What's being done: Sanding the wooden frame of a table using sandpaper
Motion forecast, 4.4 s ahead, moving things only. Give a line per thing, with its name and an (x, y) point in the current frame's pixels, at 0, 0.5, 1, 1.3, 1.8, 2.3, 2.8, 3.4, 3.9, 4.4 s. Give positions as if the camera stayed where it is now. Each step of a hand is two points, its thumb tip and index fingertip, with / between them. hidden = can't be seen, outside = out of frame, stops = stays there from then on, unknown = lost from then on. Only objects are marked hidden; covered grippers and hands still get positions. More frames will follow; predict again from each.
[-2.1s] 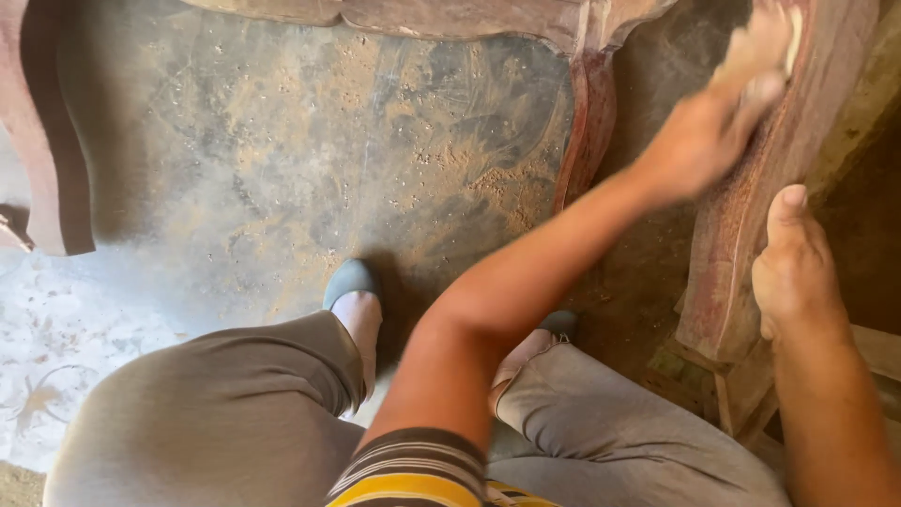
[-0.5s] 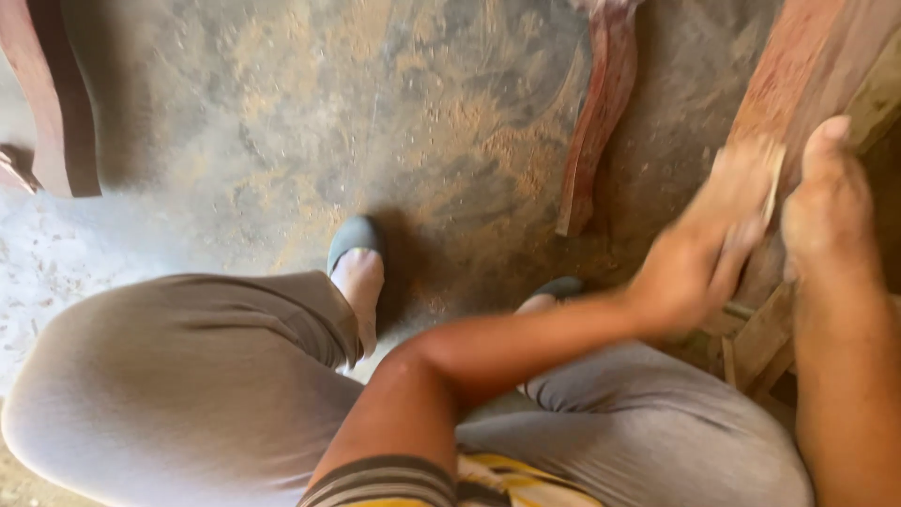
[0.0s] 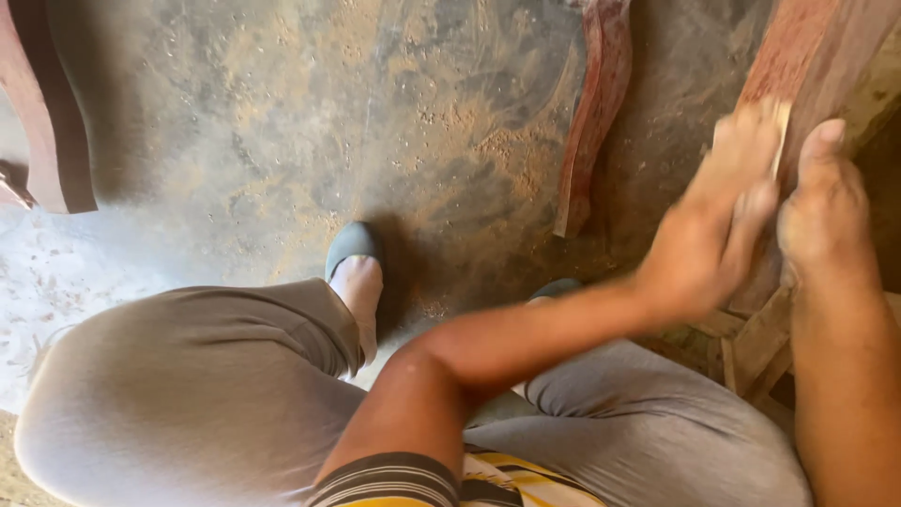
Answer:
folded pale sandpaper piece: (771, 135) (740, 275) (801, 18) (810, 22) outside hidden hidden outside (801, 36) outside
left hand: (765, 205)/(770, 129) (730, 319)/(751, 258) (783, 83)/(795, 12) (809, 65)/outside outside outside outside outside (788, 81)/(800, 14) outside
right hand: (839, 129)/(781, 123) (835, 147)/(782, 148) (820, 141)/(774, 147) (828, 142)/(782, 141) (817, 138)/(779, 146) (823, 135)/(786, 140) (833, 140)/(789, 145) (831, 134)/(792, 137) (837, 139)/(797, 133) (845, 131)/(801, 129)

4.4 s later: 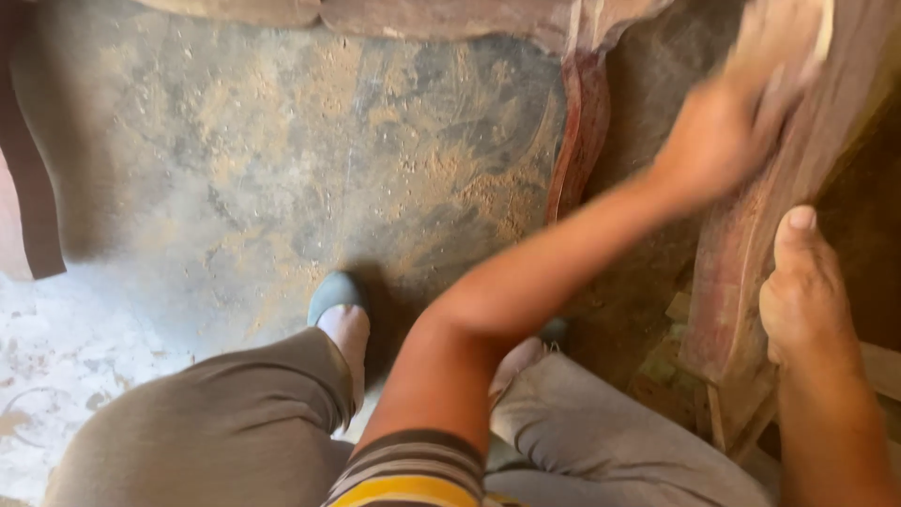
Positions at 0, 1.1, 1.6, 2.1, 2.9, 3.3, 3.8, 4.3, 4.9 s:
folded pale sandpaper piece: (812, 31) (712, 256) (715, 322) (719, 303) (773, 117) (799, 60) outside outside outside
left hand: (792, 95)/(791, 60) (708, 317)/(710, 257) (705, 358)/(703, 295) (718, 356)/(725, 288) (766, 161)/(778, 91) (807, 116)/(809, 35) (816, 45)/outside (775, 28)/outside (695, 12)/outside
right hand: (803, 222)/(761, 206) (791, 220)/(754, 222) (798, 216)/(756, 216) (826, 216)/(785, 222) (838, 218)/(781, 227) (826, 221)/(770, 230) (820, 223)/(765, 234) (824, 236)/(764, 249) (803, 238)/(753, 252)

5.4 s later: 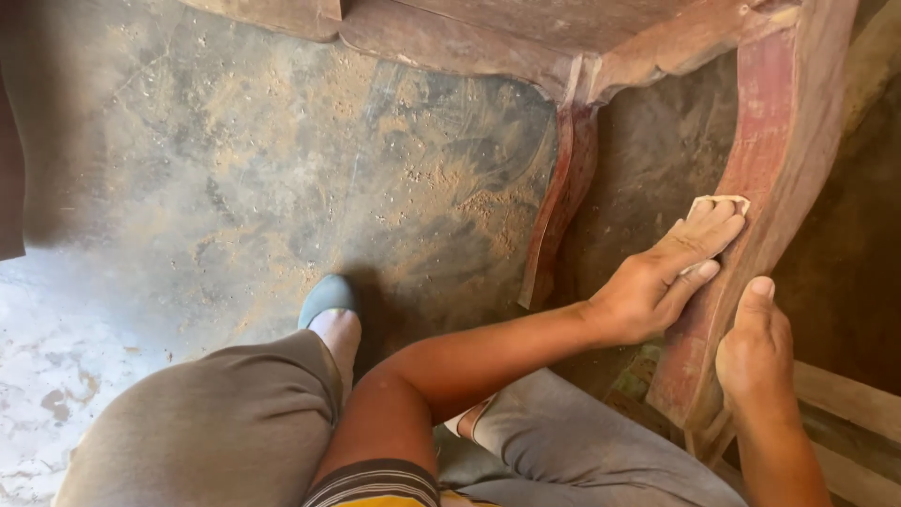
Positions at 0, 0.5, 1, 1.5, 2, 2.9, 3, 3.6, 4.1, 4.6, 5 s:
folded pale sandpaper piece: (719, 213) (797, 151) (829, 86) (792, 68) (771, 142) (764, 175) (731, 259) (695, 334) (713, 336) (742, 291) (719, 301)
left hand: (720, 255)/(747, 197) (776, 194)/(803, 138) (803, 148)/(831, 110) (789, 120)/(797, 72) (773, 184)/(787, 131) (747, 229)/(763, 170) (719, 298)/(744, 239) (690, 380)/(707, 326) (702, 379)/(721, 325) (707, 338)/(766, 308) (698, 342)/(731, 321)
right hand: (769, 283)/(719, 288) (775, 276)/(721, 290) (778, 280)/(723, 288) (767, 276)/(720, 300) (762, 279)/(715, 305) (769, 269)/(717, 275) (770, 274)/(722, 270) (768, 267)/(711, 260) (780, 246)/(725, 231) (807, 258)/(729, 223) (798, 251)/(736, 222)

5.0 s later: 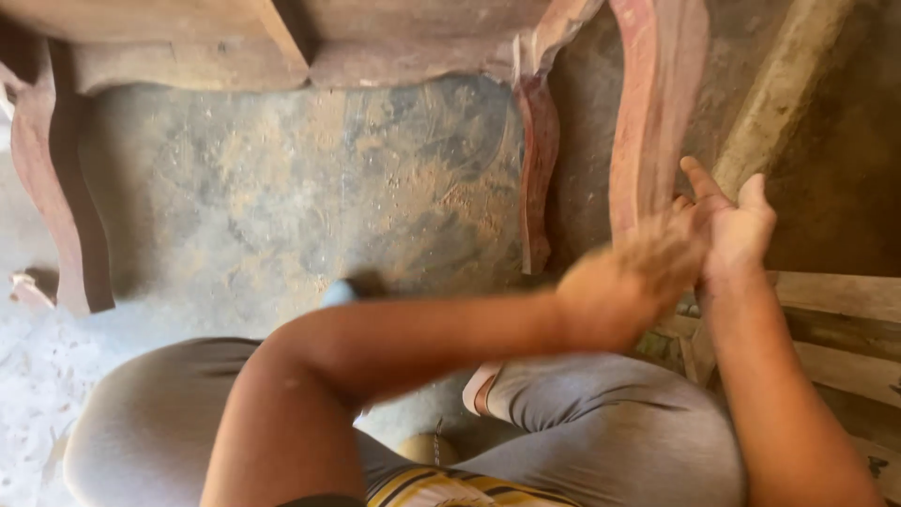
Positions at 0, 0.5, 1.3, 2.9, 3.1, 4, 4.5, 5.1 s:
folded pale sandpaper piece: (679, 232) (657, 266) (671, 118) hidden hidden (656, 176) (651, 90) outside
left hand: (672, 277)/(697, 248) (640, 309)/(687, 282) (654, 146)/(688, 108) (663, 20)/outside outside (650, 216)/(666, 160) (652, 118)/(655, 71) (649, 41)/(638, 3)
right hand: (768, 172)/(694, 163) (791, 182)/(719, 152) (722, 166)/(682, 150) (609, 215)/(676, 151) (622, 205)/(686, 150) (723, 186)/(640, 179) (690, 166)/(673, 168) (688, 174)/(639, 180)

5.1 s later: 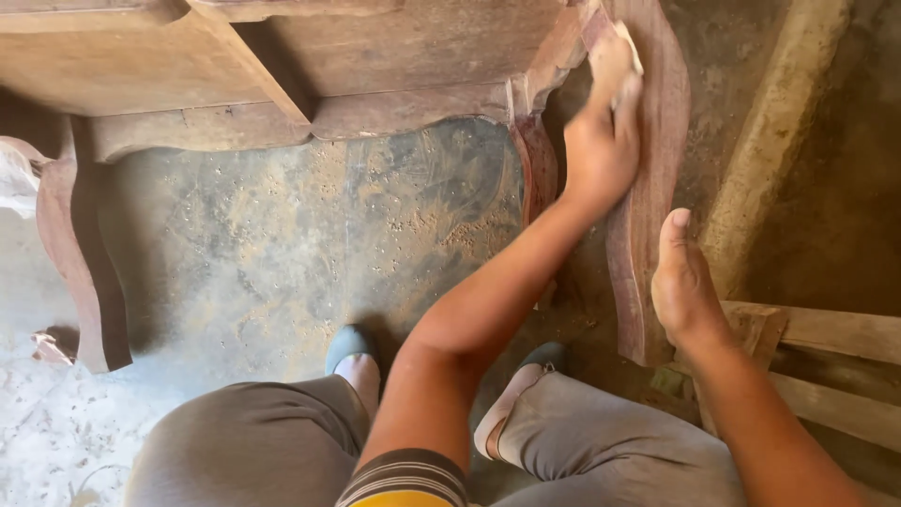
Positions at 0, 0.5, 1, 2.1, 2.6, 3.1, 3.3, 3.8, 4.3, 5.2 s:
folded pale sandpaper piece: (624, 49) (621, 62) (598, 39) (567, 39) (601, 38) (621, 41) (646, 187) (645, 294) (642, 297) (633, 241)
left hand: (635, 89)/(622, 54) (630, 93)/(626, 87) (607, 52)/(608, 43) (583, 27)/(587, 21) (609, 43)/(614, 33) (634, 76)/(644, 87) (645, 231)/(654, 204) (658, 349)/(651, 287) (648, 338)/(640, 281) (644, 289)/(636, 233)
right hand: (685, 217)/(641, 218) (682, 218)/(663, 275) (680, 219)/(658, 210) (676, 219)/(650, 212) (686, 220)/(666, 211) (691, 211)/(663, 222) (697, 214)/(665, 203) (701, 210)/(676, 220) (693, 198)/(669, 219) (696, 203)/(665, 218)

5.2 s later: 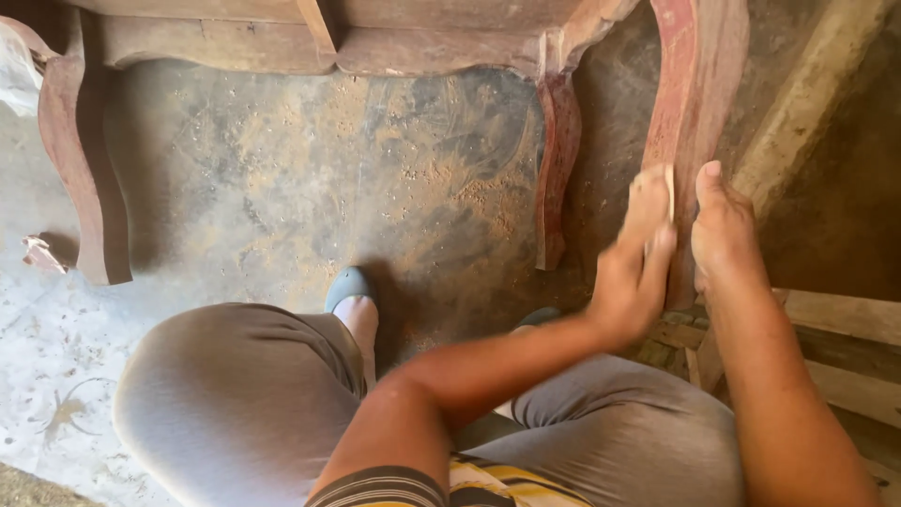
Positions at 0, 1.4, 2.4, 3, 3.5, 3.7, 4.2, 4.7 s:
folded pale sandpaper piece: (662, 192) (671, 1) (653, 128) (672, 267) (670, 245) (669, 209) (664, 281) (670, 148)
left hand: (667, 238)/(664, 185) (679, 9)/(683, 2) (657, 152)/(652, 125) (671, 309)/(677, 262) (673, 285)/(668, 231) (672, 246)/(674, 199) (665, 323)/(671, 274) (668, 188)/(672, 138)
right hand: (717, 168)/(681, 184) (713, 173)/(687, 198) (722, 174)/(696, 172) (723, 176)/(692, 181) (726, 174)/(696, 181) (728, 172)/(701, 185) (731, 173)/(698, 181) (715, 179)/(691, 179)

